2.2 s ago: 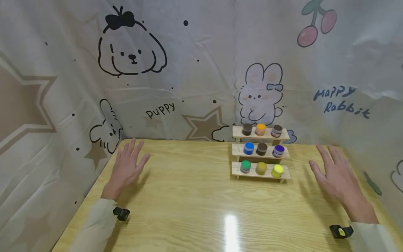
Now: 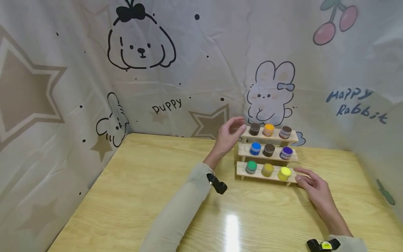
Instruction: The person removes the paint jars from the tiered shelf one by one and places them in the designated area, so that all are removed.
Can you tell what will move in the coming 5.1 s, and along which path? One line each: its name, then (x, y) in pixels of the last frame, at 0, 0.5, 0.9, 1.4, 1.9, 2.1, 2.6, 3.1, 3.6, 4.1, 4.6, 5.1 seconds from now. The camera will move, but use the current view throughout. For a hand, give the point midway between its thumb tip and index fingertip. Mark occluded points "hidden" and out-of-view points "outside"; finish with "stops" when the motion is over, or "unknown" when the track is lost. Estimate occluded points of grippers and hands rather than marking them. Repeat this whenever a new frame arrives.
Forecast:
dark brown paint jar: (254, 130) (254, 130) (255, 129) (252, 128) (233, 130) (225, 136) (218, 145) (220, 151) stops
left hand: (244, 122) (251, 126) (254, 126) (251, 126) (233, 128) (226, 134) (218, 144) (220, 148) (220, 147) (222, 140) (237, 132) (258, 127)

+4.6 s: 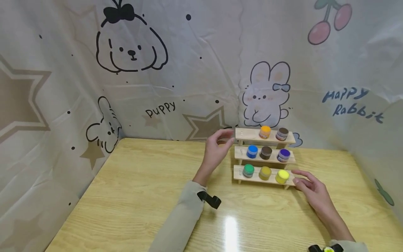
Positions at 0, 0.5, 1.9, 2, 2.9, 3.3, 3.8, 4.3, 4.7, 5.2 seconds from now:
orange paint jar: (265, 132) (265, 132) (258, 132) (256, 132) (225, 140) (206, 142) (200, 149) stops
left hand: (233, 135) (254, 129) (256, 129) (255, 129) (224, 138) (205, 140) (200, 147) (200, 151) (200, 152) (200, 147)

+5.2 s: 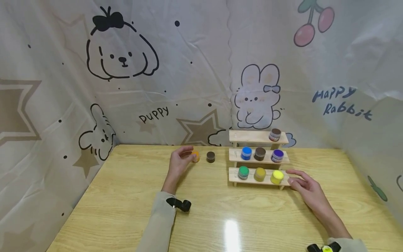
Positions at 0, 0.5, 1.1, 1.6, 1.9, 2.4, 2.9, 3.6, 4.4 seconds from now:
brown paint jar with pale label: (275, 134) (275, 134) (275, 134) (275, 134) (275, 134) (274, 135) (269, 136) (251, 137) (220, 144)
left hand: (194, 151) (209, 143) (246, 130) (269, 127) (275, 130) (274, 132) (269, 133) (251, 136) (220, 141)

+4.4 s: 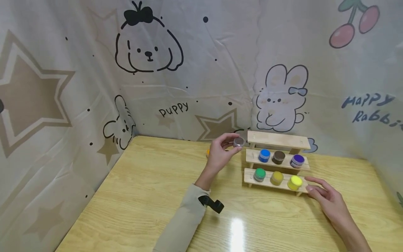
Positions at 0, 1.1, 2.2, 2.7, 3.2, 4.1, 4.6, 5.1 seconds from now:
brown paint jar with pale label: (239, 143) (199, 146) (195, 152) stops
left hand: (239, 141) (200, 144) (196, 151) (196, 147) (208, 143) (237, 145) (253, 148) (262, 151)

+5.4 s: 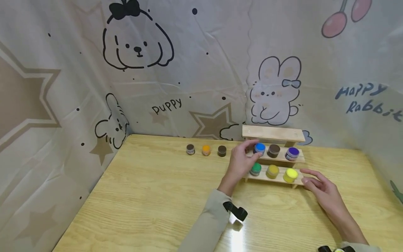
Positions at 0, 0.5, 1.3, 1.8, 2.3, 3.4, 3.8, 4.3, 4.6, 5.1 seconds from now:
blue paint jar: (259, 149) (259, 149) (246, 150) (232, 153) (224, 158) (220, 163) stops
left hand: (258, 147) (258, 147) (244, 148) (231, 151) (223, 157) (220, 159) (222, 154) (235, 152) (248, 151) (266, 149)

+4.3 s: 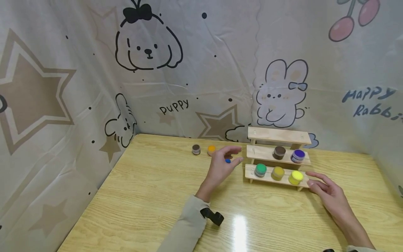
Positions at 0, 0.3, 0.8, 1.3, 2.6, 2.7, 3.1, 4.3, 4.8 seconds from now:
dark brown paint jar: (279, 153) (279, 153) (279, 153) (279, 152) (267, 151) (264, 151) (249, 152) (217, 158) (211, 162)
left hand: (241, 153) (254, 152) (271, 150) (278, 150) (266, 149) (263, 149) (247, 150) (215, 156) (211, 160)

